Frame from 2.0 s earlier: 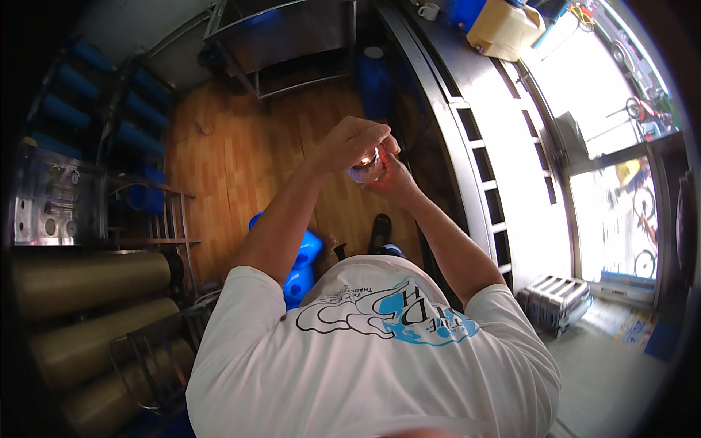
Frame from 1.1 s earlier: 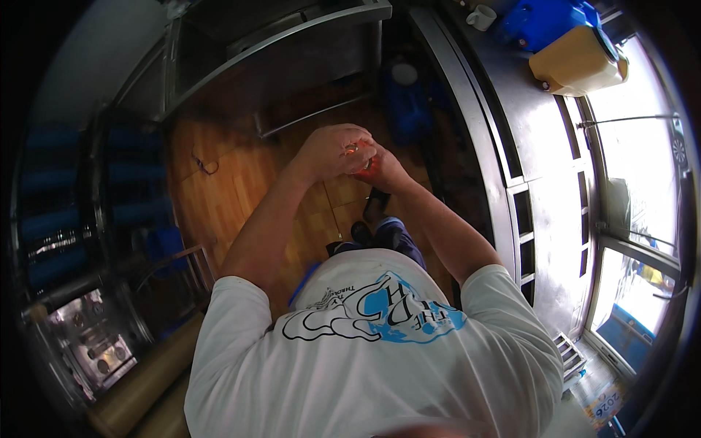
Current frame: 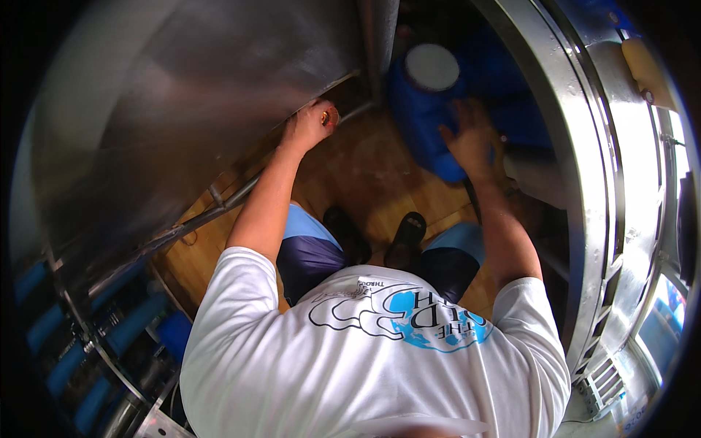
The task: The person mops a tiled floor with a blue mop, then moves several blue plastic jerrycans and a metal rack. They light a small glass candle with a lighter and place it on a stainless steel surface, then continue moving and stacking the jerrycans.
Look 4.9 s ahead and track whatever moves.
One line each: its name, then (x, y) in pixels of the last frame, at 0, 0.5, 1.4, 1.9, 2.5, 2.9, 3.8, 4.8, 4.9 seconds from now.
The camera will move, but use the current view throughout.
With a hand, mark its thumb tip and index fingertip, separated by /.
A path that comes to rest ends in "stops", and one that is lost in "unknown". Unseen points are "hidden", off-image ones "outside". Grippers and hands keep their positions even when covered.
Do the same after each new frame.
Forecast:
small glass candle: (326, 117) (332, 88) (337, 83) (342, 85) (342, 85) (342, 85) hidden hidden hidden
blue plastic jerrycan: (358, 348) (358, 348) (358, 348) (358, 348) (358, 348) (358, 348) (371, 370) (368, 350) (367, 350)
left hand: (332, 124)/(329, 107) (333, 94)/(327, 83) (336, 88)/(333, 81) (291, 147)/(286, 140) (291, 184)/(301, 202) (299, 179)/(292, 199) (547, 381)/(544, 363) (492, 424)/(500, 417) (483, 422)/(491, 416)
right hand: (443, 128)/(455, 101) (446, 123)/(466, 99) (445, 125)/(461, 103) (459, 123)/(472, 103) (449, 116)/(464, 95) (457, 353)/(450, 352) (365, 417)/(358, 407) (386, 377)/(387, 362) (387, 372)/(385, 360)

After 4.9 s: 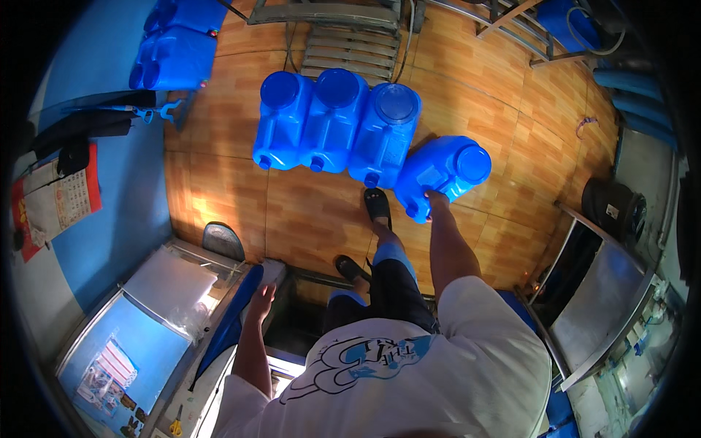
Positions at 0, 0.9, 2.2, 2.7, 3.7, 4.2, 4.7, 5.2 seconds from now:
blue plastic jerrycan: (441, 175) (451, 137) stops
blue plastic jerrycan: (183, 60) (183, 60) (183, 60) (183, 60) (169, 53) outside outside outside
blue plastic jerrycan: (146, 62) (146, 62) (146, 62) (146, 62) (143, 69) (94, 43) hidden hidden
left hand: (272, 283)/(273, 290) (225, 285)/(229, 290) (127, 128)/(133, 132) (118, 96)/(124, 101) (135, 85)/(145, 80) (99, 45)/(99, 47) unknown
right hand: (422, 191)/(430, 195) (391, 163)/(393, 164) (184, 37)/(196, 32) outside (149, 38)/(150, 39) unknown

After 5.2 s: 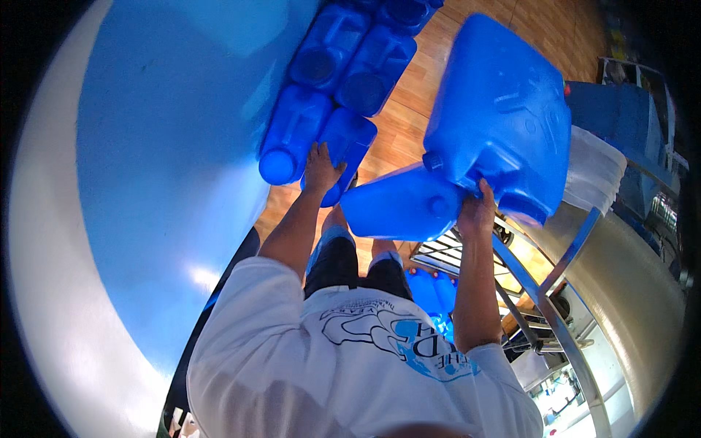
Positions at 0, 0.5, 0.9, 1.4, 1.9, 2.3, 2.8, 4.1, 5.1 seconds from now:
blue plastic jerrycan: (400, 205) (408, 237) (414, 246) (409, 262) (430, 305) (437, 304) (401, 343) (335, 389) (403, 401)
blue plastic jerrycan: (501, 118) (471, 140) (506, 149) (471, 150) (460, 184) (453, 215) (467, 287) (386, 393) (444, 393)
blue plastic jerrycan: (344, 150) (337, 164) (348, 157) (329, 153) (320, 152) (312, 173) (378, 145) (398, 312) (448, 356)
blue plastic jerrycan: (294, 132) (294, 132) (275, 167) (273, 176) (301, 178) (312, 160) (328, 137) (324, 289) (438, 347)
left hand: (346, 161)/(326, 140) (320, 158)/(309, 148) (281, 136)/(286, 135) (283, 133)/(278, 125) (322, 143)/(323, 141) (364, 123)/(362, 120) (373, 141)/(369, 134) (368, 318)/(363, 308) (453, 365)/(448, 360)
right hand: (481, 181)/(476, 169) (461, 219)/(461, 211) (493, 258)/(491, 242) (474, 256)/(478, 245) (452, 283)/(453, 278) (437, 289)/(434, 283) (428, 342)/(425, 333) (361, 404)/(361, 398) (425, 409)/(423, 403)

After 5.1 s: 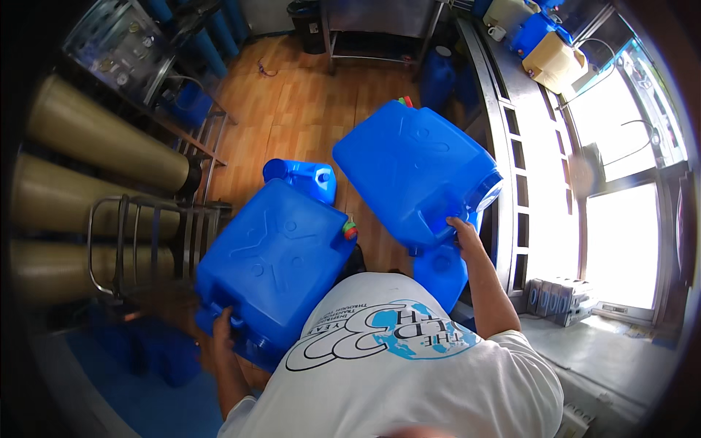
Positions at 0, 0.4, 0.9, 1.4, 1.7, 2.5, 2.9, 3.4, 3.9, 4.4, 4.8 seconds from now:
blue plastic jerrycan: (440, 272) (453, 186) (405, 88) (315, 35) (289, 39) (305, 41) stops
blue plastic jerrycan: (416, 173) (407, 108) (337, 61) (255, 53) (243, 62) (292, 59) (297, 53) stops
blue plastic jerrycan: (274, 268) (260, 194) (251, 163) (228, 145) (234, 137) (272, 86) (278, 80) (282, 62) (298, 68) stops
blue plastic jerrycan: (225, 328) (276, 265) (268, 227) (216, 182) (213, 151) (227, 95) (227, 93) (250, 85) (279, 73) (289, 84) (289, 84)
left hand: (227, 304)/(232, 307) (220, 236)/(224, 241) (218, 198)/(223, 208) (205, 161)/(209, 175) (210, 139)/(213, 151) (248, 84)/(247, 92) (253, 82)/(251, 90) (268, 73)/(266, 84) (276, 68)/(279, 75) (287, 75)/(289, 88) (277, 62)/(276, 66)
right hand: (448, 217)/(444, 219) (444, 131)/(442, 137) (375, 62)/(375, 69) (289, 38)/(290, 41) (276, 43)/(277, 46) (297, 48)/(297, 47) (304, 45)/(305, 43) (256, 56)/(262, 65) (294, 64)/(292, 65) outside outside

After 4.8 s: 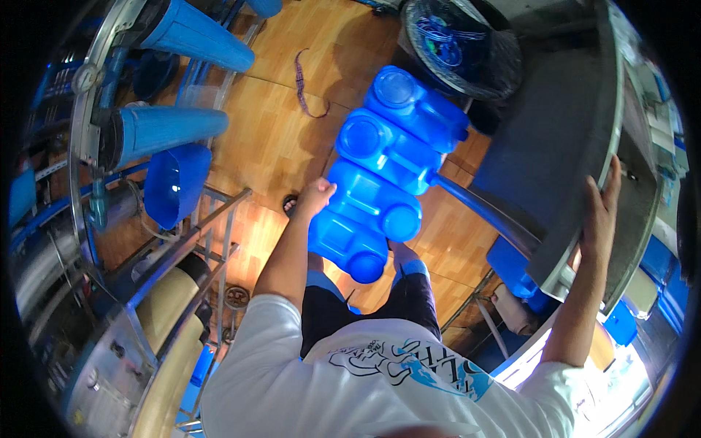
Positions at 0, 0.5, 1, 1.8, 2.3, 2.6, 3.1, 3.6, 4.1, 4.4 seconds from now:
purple plastic seal strip: (300, 83) (300, 83) (301, 86) (432, 9) (483, 50) hidden hidden hidden hidden hidden
left hand: (335, 187)/(330, 191) (307, 128)/(311, 122) (307, 132)/(305, 131) (376, 2)/outside (484, 50)/(476, 37) (464, 113)/(445, 82) (262, 347)/(253, 337) (368, 413)/(367, 416) (380, 419)/(377, 414) (387, 421)/(384, 417)
right hand: (593, 178)/(609, 156) (631, 244)/(641, 245) (628, 243)/(652, 247) (592, 194)/(601, 192) (589, 169)/(604, 155) (578, 157)/(598, 145) (550, 286)/(558, 255) (458, 347)/(458, 337) (462, 329)/(465, 322) (397, 352)/(401, 344)

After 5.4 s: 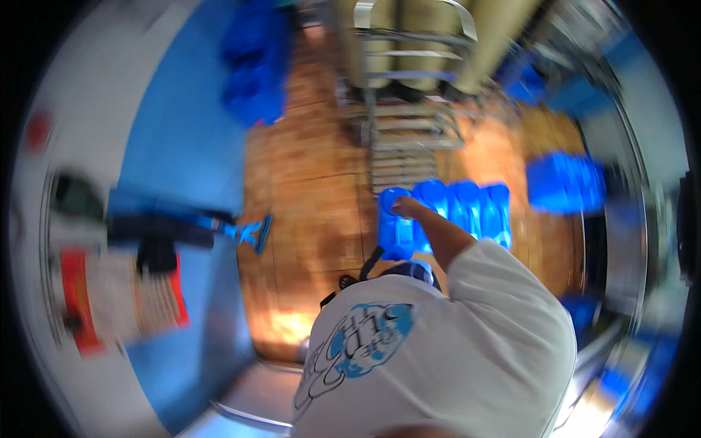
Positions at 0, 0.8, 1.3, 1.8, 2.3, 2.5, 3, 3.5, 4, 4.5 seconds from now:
left hand: (304, 364)/(305, 363) (232, 233)/(236, 237) (215, 169)/(213, 175) (231, 83)/(231, 88) (249, 52)/(250, 57) (258, 9)/(259, 13) outside (278, 6)/(276, 10) outside outside
right hand: (389, 213)/(394, 212) (360, 159)/(369, 159) (300, 107)/(309, 108) (299, 53)/(305, 53) outside/(305, 1) (326, 15)/(330, 16) (343, 2)/(347, 5) outside outside outside

